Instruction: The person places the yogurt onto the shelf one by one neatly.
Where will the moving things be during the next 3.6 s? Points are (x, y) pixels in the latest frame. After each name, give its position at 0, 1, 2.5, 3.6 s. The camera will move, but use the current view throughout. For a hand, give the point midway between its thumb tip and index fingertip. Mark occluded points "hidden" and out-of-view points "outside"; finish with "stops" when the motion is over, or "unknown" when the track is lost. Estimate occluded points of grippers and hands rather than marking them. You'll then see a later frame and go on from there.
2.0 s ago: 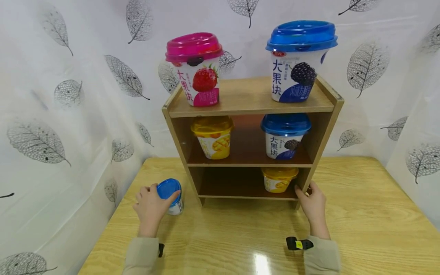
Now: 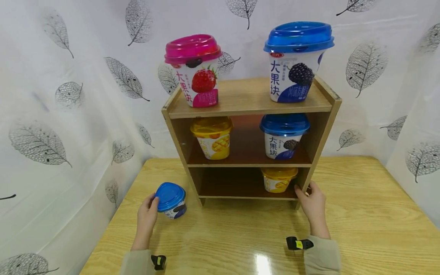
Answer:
left hand: (155, 196) (168, 205) (170, 209) unknown

